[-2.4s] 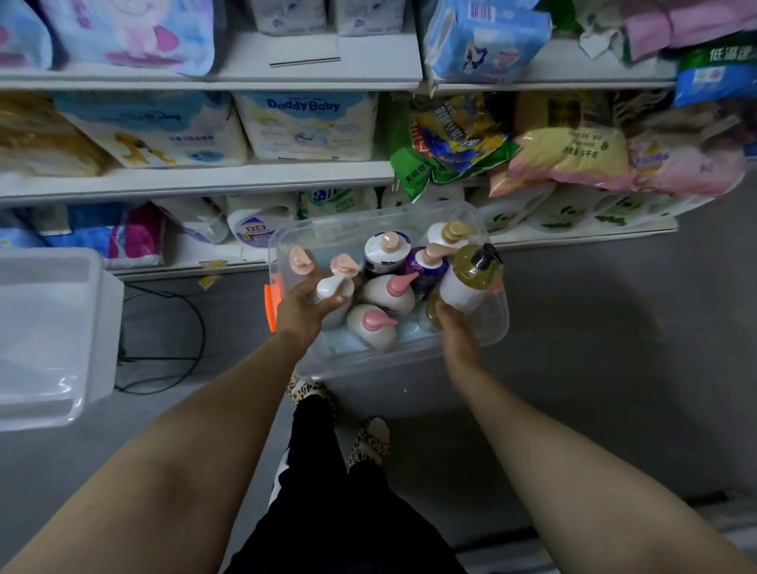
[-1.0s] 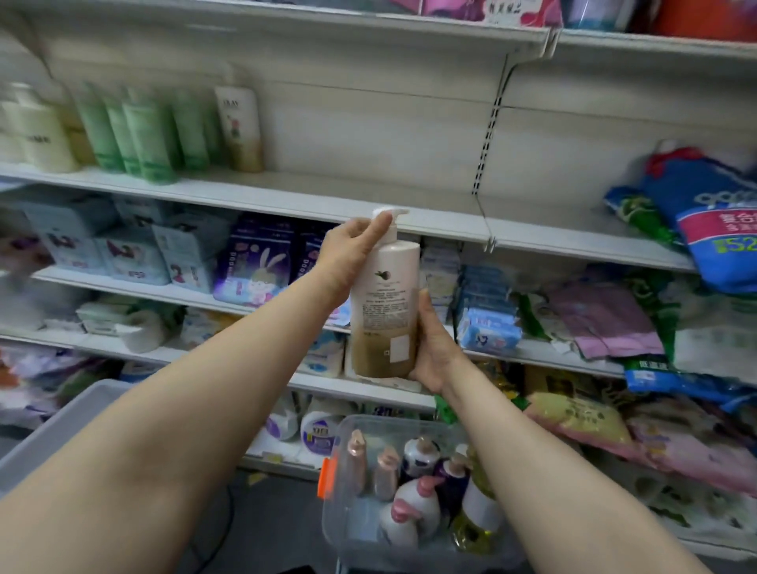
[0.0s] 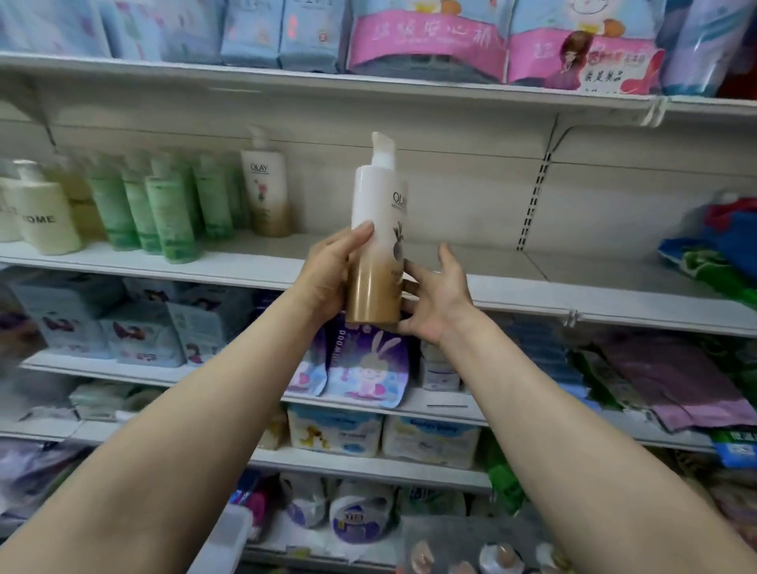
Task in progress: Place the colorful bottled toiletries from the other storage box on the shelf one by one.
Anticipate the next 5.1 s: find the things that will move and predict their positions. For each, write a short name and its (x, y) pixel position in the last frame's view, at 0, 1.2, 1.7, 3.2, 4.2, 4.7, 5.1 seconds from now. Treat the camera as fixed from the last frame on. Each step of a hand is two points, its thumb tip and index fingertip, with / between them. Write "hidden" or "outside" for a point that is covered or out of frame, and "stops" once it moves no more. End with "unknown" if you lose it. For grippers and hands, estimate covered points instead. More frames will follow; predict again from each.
white and gold Olay pump bottle: (377, 243) (257, 205) (251, 199) stops
left hand: (372, 230)/(380, 241) (250, 219)/(249, 213) (239, 221)/(227, 211) (350, 246)/(342, 255) outside/(511, 563) outside outside
right hand: (442, 242)/(387, 258) (289, 213)/(274, 218) (275, 207)/(263, 212) (391, 252)/(376, 264) (586, 557)/(564, 566) outside outside

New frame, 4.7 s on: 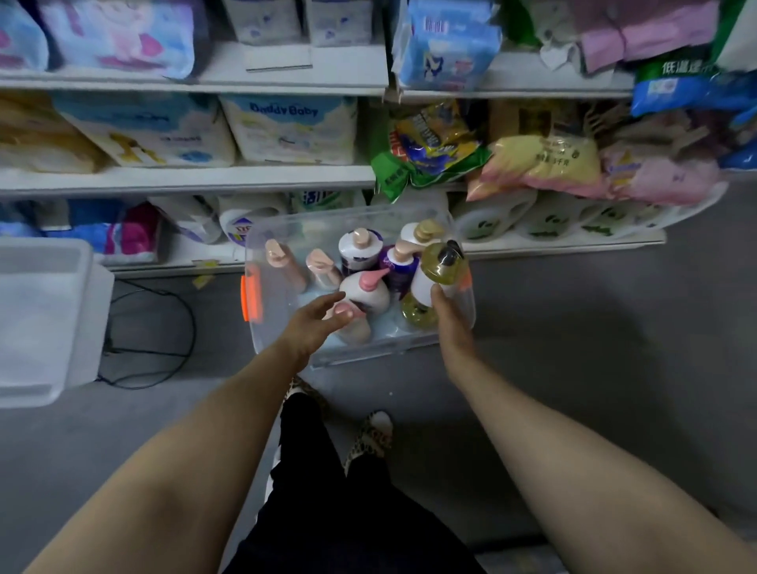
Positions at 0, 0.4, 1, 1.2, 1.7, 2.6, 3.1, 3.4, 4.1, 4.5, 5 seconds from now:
white Dove bottle with pink pump: (350, 322) (350, 322) (353, 321) (351, 318) (370, 278) outside hidden hidden hidden hidden hidden
left hand: (353, 314)/(346, 295) (352, 327)/(348, 297) (355, 319)/(352, 301) (353, 312)/(349, 294) (375, 232)/(369, 221) unknown
right hand: (432, 289)/(430, 293) (421, 299)/(419, 307) (422, 303)/(421, 306) (423, 302)/(421, 304) (406, 278)/(392, 281) outside unknown

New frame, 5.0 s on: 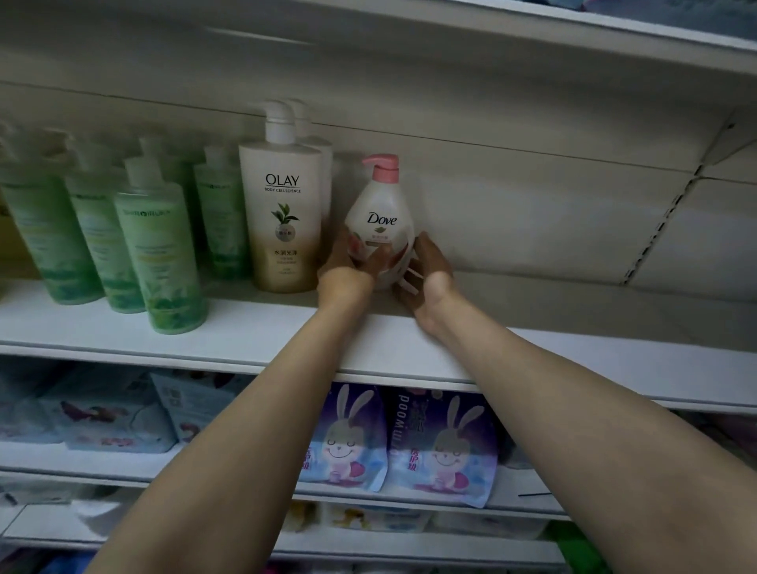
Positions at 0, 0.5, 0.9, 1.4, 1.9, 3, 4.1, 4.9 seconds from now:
white Dove bottle with pink pump: (380, 227) (374, 218) (371, 212) stops
left hand: (387, 249)/(357, 227) (385, 236)/(338, 216) (385, 232)/(338, 212) (393, 231)/(364, 228) (531, 317)/(505, 320) outside outside outside
right hand: (416, 237)/(398, 249) (409, 233)/(388, 237) (404, 228)/(383, 235) (421, 242)/(418, 248) (572, 308)/(560, 309) outside outside outside

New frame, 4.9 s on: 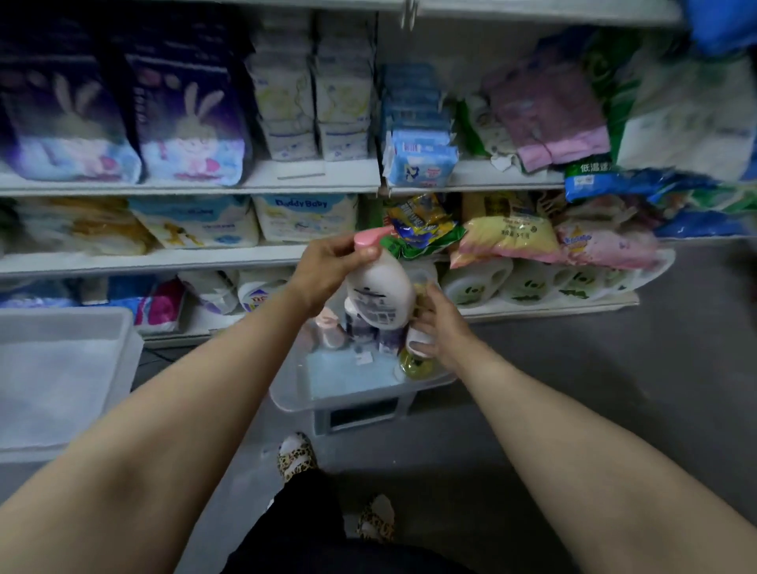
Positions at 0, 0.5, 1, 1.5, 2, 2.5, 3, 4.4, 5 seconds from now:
white Dove bottle with pink pump: (380, 286) (334, 166) (203, 54) outside outside outside outside outside hidden
left hand: (376, 254)/(377, 240) (320, 75)/(307, 50) (255, 45)/(217, 5) outside outside outside outside (321, 82)/(315, 92) (388, 285)/(380, 288)
right hand: (423, 285)/(406, 302) (421, 159)/(364, 172) (363, 72)/(304, 98) outside outside outside outside (389, 74)/(372, 92) (443, 268)/(432, 276)

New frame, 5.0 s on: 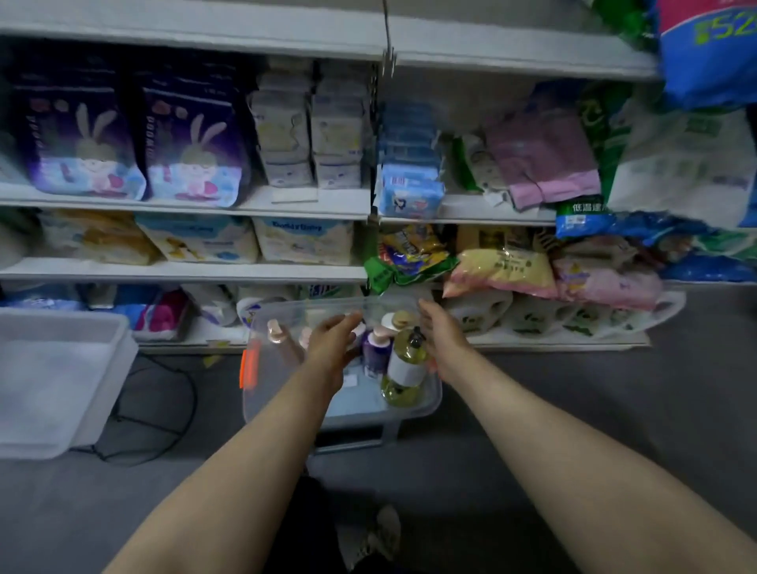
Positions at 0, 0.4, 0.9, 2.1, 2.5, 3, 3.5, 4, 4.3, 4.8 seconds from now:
yellow bottle with black pump and white label: (407, 359) (407, 359) (407, 359) (415, 354) (415, 357) (412, 364) (411, 315) (322, 178) (228, 71) outside
left hand: (361, 316)/(355, 318) (327, 349)/(317, 355) (342, 345)/(334, 345) (433, 343)/(413, 327) (426, 347)/(411, 332) (418, 350)/(410, 335) (409, 291)/(402, 275) (347, 175)/(299, 135) (270, 93)/(200, 22) outside
right hand: (416, 302)/(408, 309) (378, 343)/(375, 354) (387, 359)/(390, 366) (443, 369)/(427, 375) (441, 368)/(427, 370) (437, 364)/(421, 370) (448, 307)/(417, 311) (385, 186)/(349, 186) (311, 80)/(261, 94) outside

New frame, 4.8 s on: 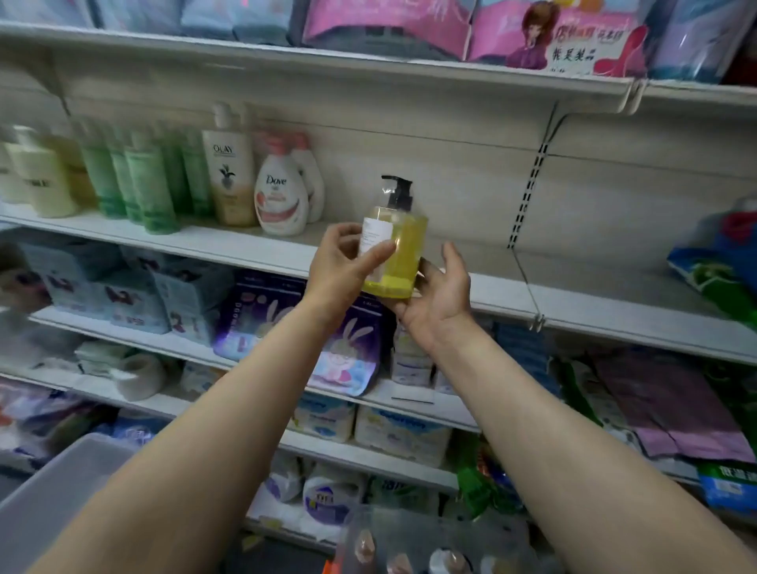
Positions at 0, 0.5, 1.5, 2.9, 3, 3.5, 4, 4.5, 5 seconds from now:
yellow bottle with black pump and white label: (393, 246) (348, 229) (347, 220) (346, 204) (344, 200) (342, 204) (342, 204) (342, 204) hidden
left hand: (395, 245)/(364, 230) (352, 239)/(343, 227) (328, 223)/(320, 222) (332, 195)/(330, 200) (334, 195)/(332, 202) (382, 231)/(375, 242) (482, 315)/(477, 327) (518, 487)/(505, 492) outside
right hand: (440, 244)/(394, 252) (388, 217)/(364, 224) (370, 208)/(359, 223) (359, 198)/(360, 213) (361, 203)/(364, 214) (414, 234)/(415, 241) (525, 313)/(521, 316) (580, 494)/(580, 501) outside

